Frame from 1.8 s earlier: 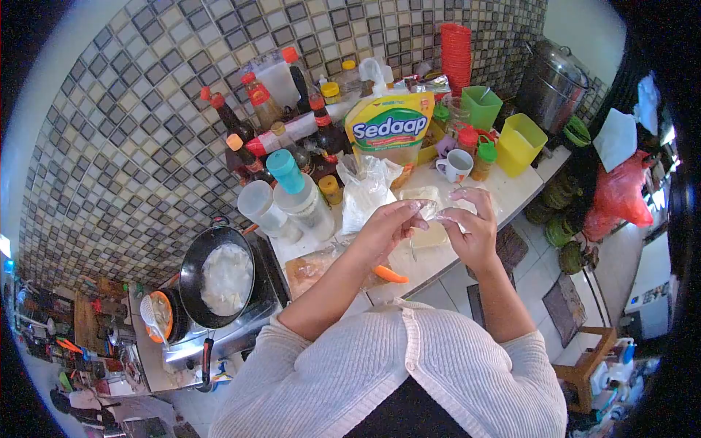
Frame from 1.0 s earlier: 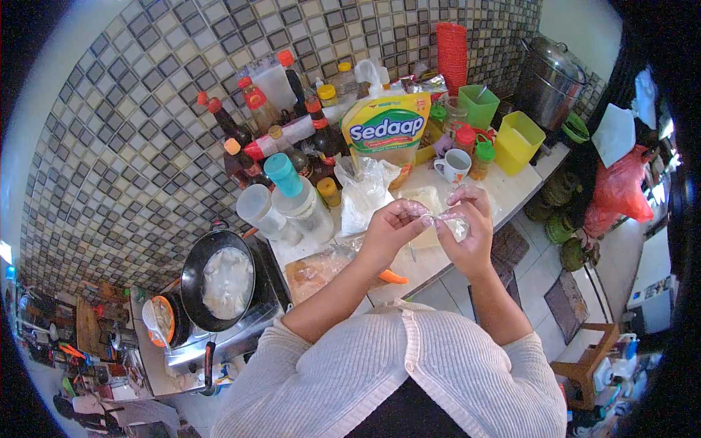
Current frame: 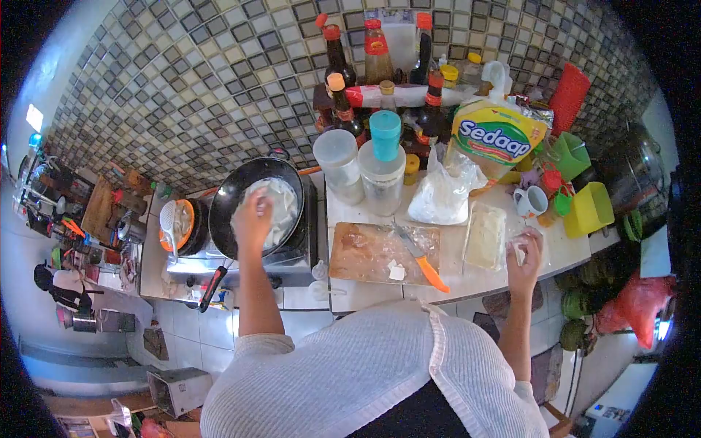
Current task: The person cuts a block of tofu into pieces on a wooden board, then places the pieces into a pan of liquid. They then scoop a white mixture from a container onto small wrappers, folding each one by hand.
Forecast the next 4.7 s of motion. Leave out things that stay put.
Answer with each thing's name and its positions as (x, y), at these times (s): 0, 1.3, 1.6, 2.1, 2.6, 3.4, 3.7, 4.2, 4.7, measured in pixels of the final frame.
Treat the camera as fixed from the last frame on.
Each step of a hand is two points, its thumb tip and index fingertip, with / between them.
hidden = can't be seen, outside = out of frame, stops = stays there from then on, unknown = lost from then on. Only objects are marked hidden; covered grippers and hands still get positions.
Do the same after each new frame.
metal spoon: hidden (497, 240) (492, 248) (518, 242) (542, 232) (505, 231) (511, 238) (526, 256) (516, 248)
small white wrapper: hidden hidden hidden hidden (403, 266) (466, 219) (498, 235) (522, 258) (509, 241)
left hand: (271, 203)/(264, 192) (396, 278)/(399, 262) (396, 277)/(399, 263) (390, 272)/(391, 267) (401, 271)/(396, 264) (463, 221)/(467, 213) (500, 239)/(507, 213) (522, 257)/(524, 232) (498, 245)/(497, 223)
right hand: (509, 247)/(514, 243) (517, 256)/(511, 256) (527, 260)/(514, 263) (561, 264)/(547, 260) (578, 263)/(570, 259) (560, 252)/(554, 251) (557, 259)/(550, 261) (558, 276)/(555, 276) (546, 283)/(541, 280)

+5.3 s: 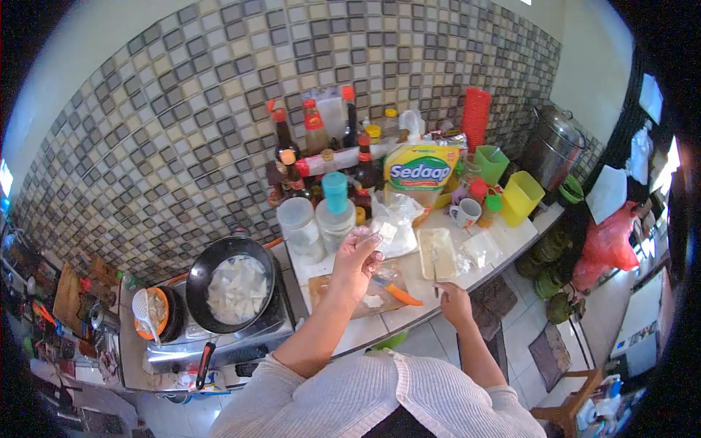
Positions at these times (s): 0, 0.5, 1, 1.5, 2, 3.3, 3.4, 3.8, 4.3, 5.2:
small white wrapper: (387, 233) (323, 278) (316, 308) (282, 315) (278, 312) hidden hidden hidden hidden hidden
small white wrapper: hidden hidden hidden hidden hidden hidden hidden (376, 299) (413, 278) (398, 249)
left hand: (374, 240)/(365, 234) (309, 283)/(299, 270) (301, 313)/(300, 295) (276, 321)/(282, 306) (270, 310)/(277, 304) (367, 314)/(368, 300) (374, 308)/(375, 292) (376, 305)/(379, 295) (407, 274)/(411, 275) (390, 249)/(392, 248)
right hand: (444, 297)/(436, 288) (348, 288)/(340, 287) (324, 309)/(325, 307) (291, 315)/(294, 312) (284, 314)/(279, 310) (401, 323)/(404, 323) (406, 317)/(409, 317) (437, 288)/(438, 286) (422, 278)/(437, 280) (437, 286)/(435, 281)

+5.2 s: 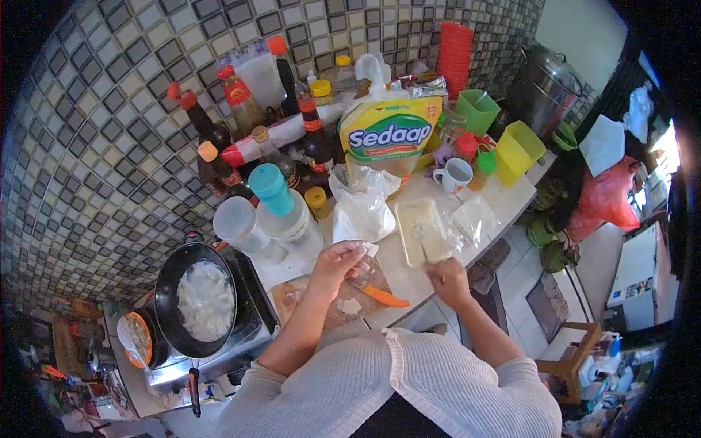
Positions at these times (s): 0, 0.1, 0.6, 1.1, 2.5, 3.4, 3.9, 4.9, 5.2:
metal spoon: (423, 247) (433, 240) (439, 243) (474, 229) hidden hidden hidden (431, 242) (435, 232)
small white wrapper: (370, 250) (372, 252) (376, 247) (427, 227) (433, 234) (377, 306) (277, 303) hidden hidden
left hand: (359, 251)/(362, 247) (362, 256)/(363, 251) (371, 251)/(365, 243) (423, 225)/(423, 224) (419, 238)/(418, 234) (370, 311)/(377, 299) (276, 310)/(274, 304) (355, 319)/(351, 304) (351, 318)/(344, 305)
right hand: (425, 281)/(422, 275) (441, 258)/(440, 254) (477, 252)/(465, 255) (516, 255)/(503, 250) (449, 268)/(456, 246) (400, 316)/(406, 315) (414, 320)/(428, 301) (438, 279)/(441, 258) (459, 251)/(454, 239)

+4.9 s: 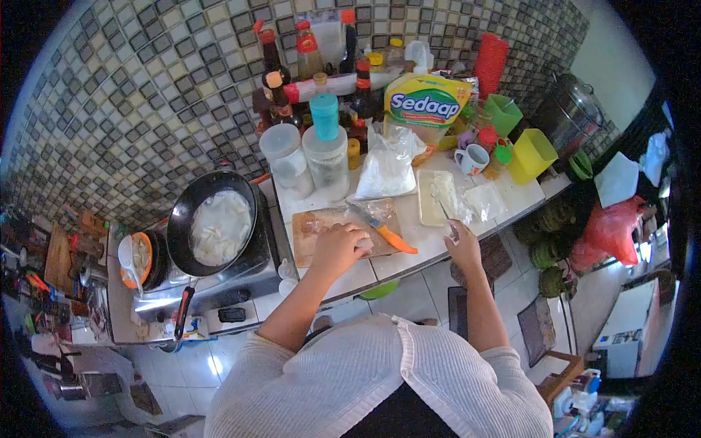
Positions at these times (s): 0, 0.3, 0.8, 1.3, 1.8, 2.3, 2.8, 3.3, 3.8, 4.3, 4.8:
metal spoon: (444, 209) (450, 199) (453, 214) (455, 210) (457, 209) (464, 205) (486, 190) (486, 188) (485, 188) (431, 207) (431, 207)
small white wrapper: hidden hidden hidden hidden (373, 233) (415, 179) (440, 184) (449, 182) (451, 185) (453, 176) (444, 181)
left hand: (367, 252)/(366, 237) (364, 249)/(360, 237) (362, 248)/(362, 239) (362, 243)/(361, 232) (369, 230)/(368, 225) (413, 190)/(414, 181) (436, 183)/(436, 182) (444, 184)/(445, 172) (445, 187)/(443, 170) (444, 179)/(443, 159) (436, 186)/(438, 177)
right hand: (446, 239)/(451, 221) (468, 214)/(465, 205) (468, 229)/(463, 224) (485, 229)/(474, 224) (479, 225)/(473, 220) (488, 223)/(479, 221) (517, 218)/(506, 212) (520, 217)/(509, 212) (518, 211)/(506, 208) (454, 210)/(453, 200) (454, 188)/(455, 176)

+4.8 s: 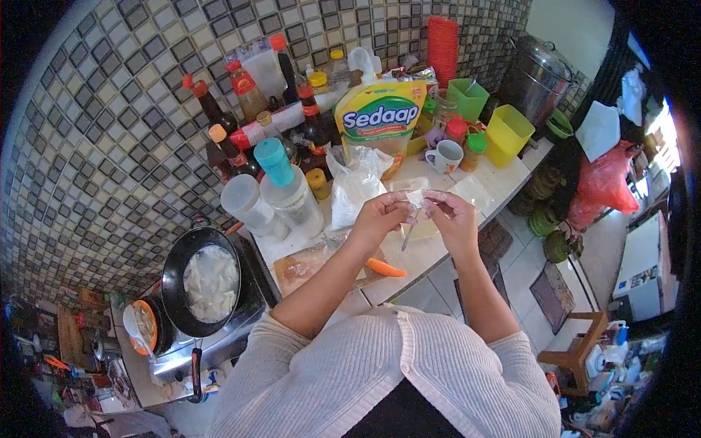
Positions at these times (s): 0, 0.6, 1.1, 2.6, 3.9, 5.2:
metal spoon: (407, 235) (407, 235) (407, 235) (407, 235) (432, 203) (505, 177)
small white wrapper: (415, 199) (417, 205) (395, 199) hidden hidden hidden
left hand: (407, 208)/(408, 196) (407, 208)/(411, 201) (388, 207)/(391, 194) (350, 280)/(344, 265) (343, 271)/(337, 264) (466, 187)/(463, 186)
right hand: (427, 205)/(426, 191) (430, 209)/(427, 202) (425, 214)/(418, 203) (412, 248)/(405, 232) (481, 216)/(467, 213) (525, 177)/(522, 177)

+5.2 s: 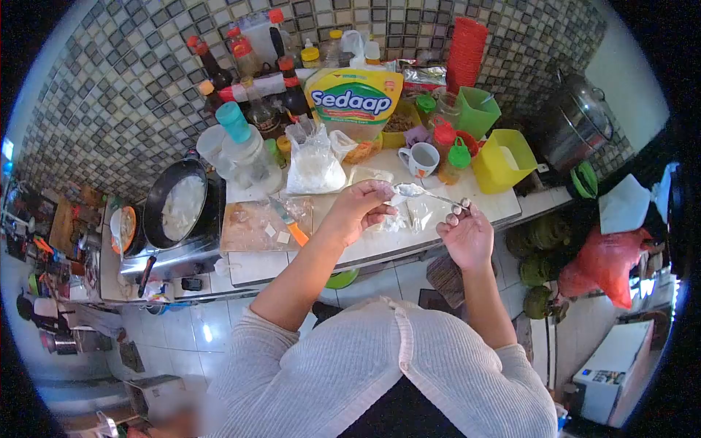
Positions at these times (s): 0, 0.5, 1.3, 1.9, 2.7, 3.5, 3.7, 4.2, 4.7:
metal spoon: (429, 195) (420, 188) (362, 202) (365, 203) (401, 200) (306, 216) (306, 216) (306, 216) hidden
small white wrapper: (392, 199) (286, 218) (265, 221) (314, 198) (349, 184) (345, 183) (341, 185) (341, 193) (332, 192)
left hand: (385, 191)/(386, 189) (280, 216)/(279, 214) (257, 225)/(259, 216) (308, 194)/(316, 175) (338, 177)/(356, 157) (330, 175)/(348, 164) (329, 180)/(345, 164) (327, 186)/(347, 170) (330, 207)/(330, 154)
right hand: (474, 208)/(468, 205) (461, 208)/(454, 205) (398, 231)/(391, 228) (400, 216)/(391, 211) (430, 225)/(422, 220) (349, 198)/(342, 191) (349, 202)/(341, 197) (354, 207)/(348, 198) (348, 206)/(347, 199)

